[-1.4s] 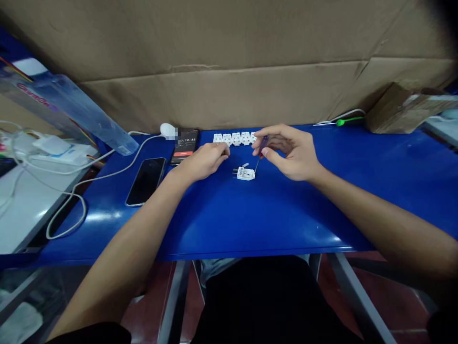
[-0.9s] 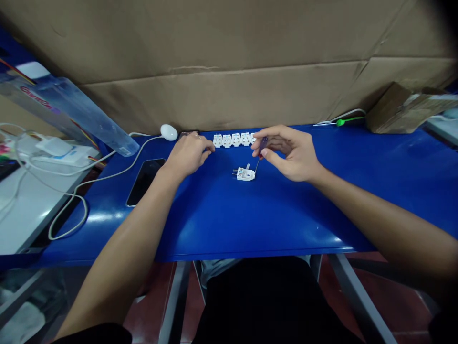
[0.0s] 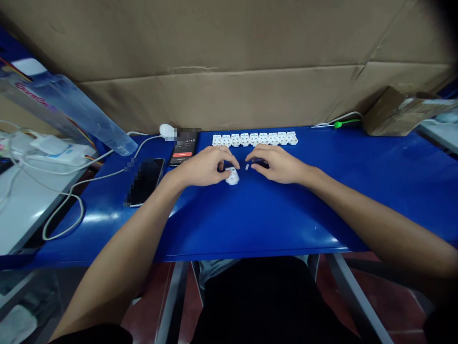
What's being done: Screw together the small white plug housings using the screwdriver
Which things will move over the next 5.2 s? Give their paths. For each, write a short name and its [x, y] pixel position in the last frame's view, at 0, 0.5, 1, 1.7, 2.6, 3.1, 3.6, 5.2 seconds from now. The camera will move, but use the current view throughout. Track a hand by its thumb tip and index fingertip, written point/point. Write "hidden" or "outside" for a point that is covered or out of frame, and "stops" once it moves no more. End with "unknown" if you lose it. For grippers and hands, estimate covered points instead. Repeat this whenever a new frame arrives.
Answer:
small screwdriver with purple and red handle: [258, 161] [253, 163] [221, 155] [219, 153] [269, 151] [270, 152] [270, 153] [277, 145]
small white plug housing: [232, 176] [214, 169] [203, 134] [206, 142] stops
small white plug housing: [217, 140] [217, 140] [217, 140] [217, 140] [217, 140] [217, 140] [216, 140] [255, 179]
tiny white cable clamp: [247, 167] [245, 169] [213, 161] [209, 158] stops
left hand: [236, 174]/[240, 171] [222, 169]/[224, 164] [208, 132]/[206, 128] [209, 135]/[210, 133] [210, 137]/[212, 134] [218, 147]/[222, 135] [219, 148]/[222, 135] [255, 189]/[264, 175]
right hand: [253, 165]/[245, 163] [247, 167]/[248, 170] [218, 160]/[214, 163] [213, 156]/[212, 157] [267, 154]/[251, 151] [270, 155]/[253, 153] [271, 155]/[254, 153] [269, 149]/[260, 140]

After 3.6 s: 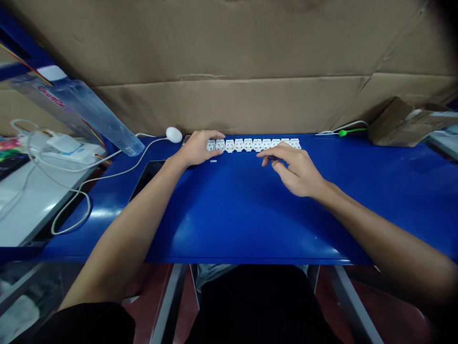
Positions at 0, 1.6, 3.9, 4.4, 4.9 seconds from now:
small white plug housing: [220, 144] [257, 184] [259, 185] [259, 185] [257, 190]
left hand: [223, 152]/[226, 139] [256, 195]/[266, 181] [258, 192]/[265, 182] [258, 192]/[265, 182] [258, 197]/[254, 188]
right hand: [274, 162]/[256, 159] [271, 157]/[263, 147] unknown

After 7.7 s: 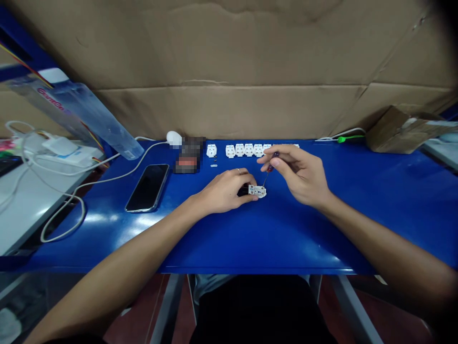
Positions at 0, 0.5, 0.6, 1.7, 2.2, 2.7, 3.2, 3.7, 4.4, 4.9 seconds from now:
right hand: [270, 163]/[263, 153] [262, 169]/[271, 147] [264, 169]/[270, 153] [268, 168]/[264, 149] [268, 170]/[264, 152] [268, 169]/[263, 151] [267, 168]/[267, 149] [268, 167]/[268, 153] [269, 165]/[270, 147] [269, 167]/[270, 150]

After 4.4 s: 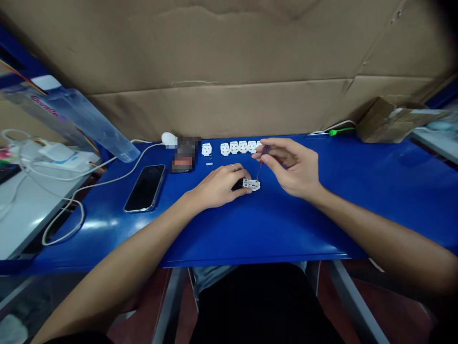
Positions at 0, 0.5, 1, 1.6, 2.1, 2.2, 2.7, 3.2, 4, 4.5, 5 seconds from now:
small screwdriver with purple and red handle: [261, 161] [260, 161] [260, 163] [257, 163] [258, 163] [259, 163] [257, 165] [261, 158] [261, 159] [258, 171] [257, 169]
left hand: [250, 189]/[252, 182] [251, 191]/[250, 183] [250, 192]/[249, 184] [248, 192]/[249, 185] [253, 185]/[255, 183] [252, 182]/[255, 183] [251, 184]/[252, 186] [244, 174]/[245, 176] [218, 158]/[220, 159] [250, 196]/[251, 187] [253, 192]/[250, 187]
right hand: [260, 159]/[259, 141] [260, 161]/[259, 145] [258, 163]/[258, 145] [260, 162]/[255, 142] [262, 164]/[255, 142] [260, 166]/[254, 145] [262, 165]/[252, 146] [269, 157]/[268, 138] [267, 159]/[263, 143] [263, 170]/[256, 154] [255, 168]/[254, 157]

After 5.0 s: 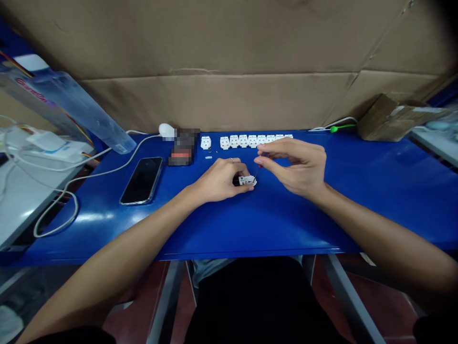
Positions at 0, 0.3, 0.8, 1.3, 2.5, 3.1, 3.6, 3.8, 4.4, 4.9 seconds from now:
right hand: [256, 162]/[256, 150] [259, 161]/[251, 146] [254, 159]/[256, 142] [259, 161]/[249, 143] [255, 158]/[253, 141] [255, 162]/[257, 147] [259, 161]/[254, 147] [256, 161]/[256, 144] stops

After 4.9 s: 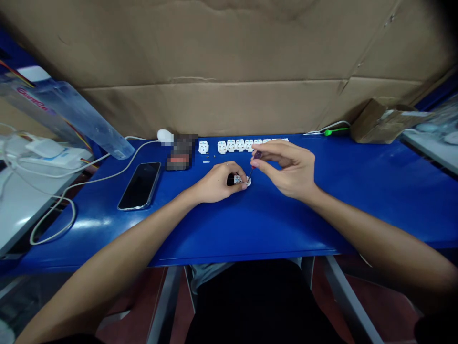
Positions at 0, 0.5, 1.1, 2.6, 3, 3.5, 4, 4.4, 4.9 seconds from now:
small screwdriver with purple and red handle: [253, 164] [255, 164] [253, 164] [254, 164] [254, 162] [261, 158] [262, 162] stops
left hand: [248, 185]/[247, 185] [248, 185]/[247, 186] [250, 186]/[251, 187] [250, 185]/[249, 187] [251, 184]/[249, 187] [244, 172]/[244, 174] [249, 165]/[246, 164] [250, 165]/[246, 167] [252, 165]/[246, 171]
right hand: [254, 164]/[253, 147] [255, 164]/[254, 147] [256, 165]/[249, 146] [255, 166]/[249, 149] [258, 162]/[255, 142] [265, 153]/[263, 135] [243, 170]/[247, 169] [243, 170]/[246, 172] [246, 171]/[248, 171]

